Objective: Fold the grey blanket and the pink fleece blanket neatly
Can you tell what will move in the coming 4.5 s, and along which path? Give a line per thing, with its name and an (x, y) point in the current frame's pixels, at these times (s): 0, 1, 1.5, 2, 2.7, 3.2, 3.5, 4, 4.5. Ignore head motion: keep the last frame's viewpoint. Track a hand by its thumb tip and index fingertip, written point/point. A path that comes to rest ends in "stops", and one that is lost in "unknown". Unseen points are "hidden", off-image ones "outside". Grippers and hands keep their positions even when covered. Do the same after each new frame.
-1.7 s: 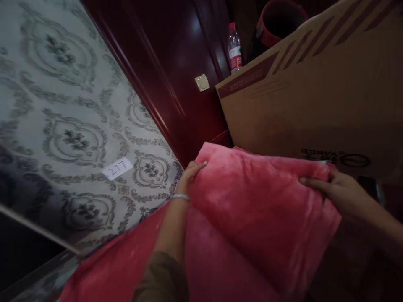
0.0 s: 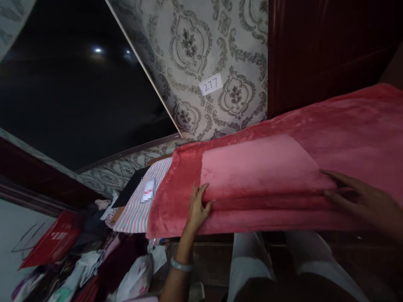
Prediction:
left hand: (211, 201)/(208, 185) (200, 209)/(204, 197) (249, 175)/(236, 158) (256, 187)/(243, 169) (256, 186)/(242, 169) (246, 175)/(235, 161) (227, 151)/(219, 142) unknown
right hand: (326, 191)/(321, 173) (335, 201)/(319, 188) (254, 166)/(246, 155) (255, 178)/(246, 167) (255, 178)/(246, 167) (257, 159)/(252, 148) (253, 142)/(252, 133) (255, 156)/(254, 148) (254, 155)/(253, 148)

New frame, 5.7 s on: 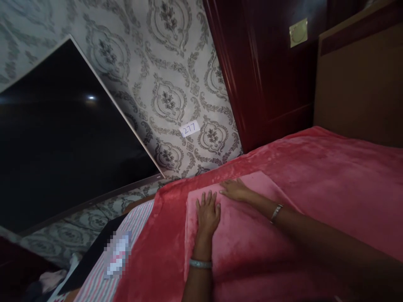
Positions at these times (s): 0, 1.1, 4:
left hand: (216, 205)/(216, 193) (216, 204)/(216, 194) (195, 192)/(194, 198)
right hand: (222, 191)/(220, 185) (246, 172)/(248, 168) (210, 198)/(211, 187)

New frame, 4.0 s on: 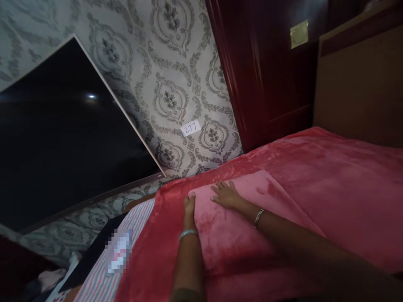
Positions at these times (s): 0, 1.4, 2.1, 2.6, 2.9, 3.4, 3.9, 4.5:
left hand: (196, 191)/(194, 196) (192, 208)/(187, 205) (193, 224)/(189, 219) (193, 233)/(187, 226) (192, 236)/(188, 228) (243, 229)/(233, 208) (248, 240)/(236, 216) (247, 239)/(236, 216)
right hand: (210, 196)/(211, 186) (232, 215)/(228, 201) (307, 220)/(293, 206) (321, 237)/(322, 234) (326, 238)/(330, 238) (252, 226)/(245, 209) (255, 235)/(247, 216) (255, 234)/(247, 216)

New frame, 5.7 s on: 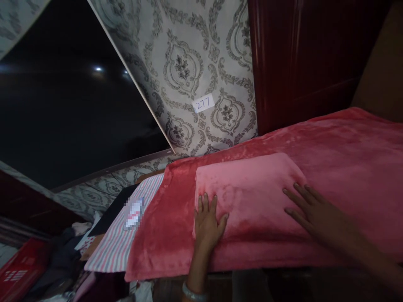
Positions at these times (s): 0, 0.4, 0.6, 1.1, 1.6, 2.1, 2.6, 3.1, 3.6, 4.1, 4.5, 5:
left hand: (223, 215)/(214, 197) (223, 211)/(213, 195) (233, 190)/(223, 176) (242, 185)/(234, 175) (241, 186)/(235, 175) (235, 201)/(227, 185) (231, 214)/(226, 196) (249, 228)/(242, 205) (262, 243)/(258, 218) (245, 226)/(244, 208) (226, 212)/(219, 195) unknown
right hand: (290, 212)/(278, 197) (284, 199)/(279, 186) (258, 180)/(254, 167) (246, 183)/(241, 174) (247, 183)/(242, 174) (263, 198)/(257, 182) (275, 211)/(268, 192) (277, 220)/(265, 200) (272, 234)/(260, 217) (278, 220)/(265, 201) (271, 205)/(265, 189) (270, 205)/(264, 188)

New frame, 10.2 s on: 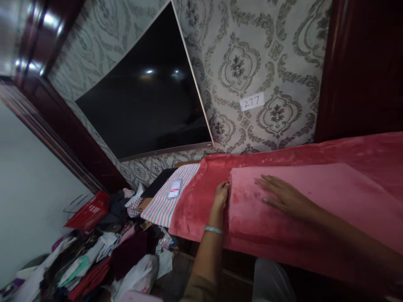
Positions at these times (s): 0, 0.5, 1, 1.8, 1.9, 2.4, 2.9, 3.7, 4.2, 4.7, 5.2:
left hand: (230, 184)/(231, 182) (237, 176)/(236, 173) unknown
right hand: (261, 200)/(256, 182) (257, 241)/(241, 212) (256, 232)/(241, 214) (250, 220)/(239, 209) (263, 196)/(251, 192) (316, 177)/(313, 167) (317, 177)/(314, 168) (335, 173)/(340, 160) (335, 161)/(338, 168) (316, 158)/(322, 161) (332, 161)/(327, 164)

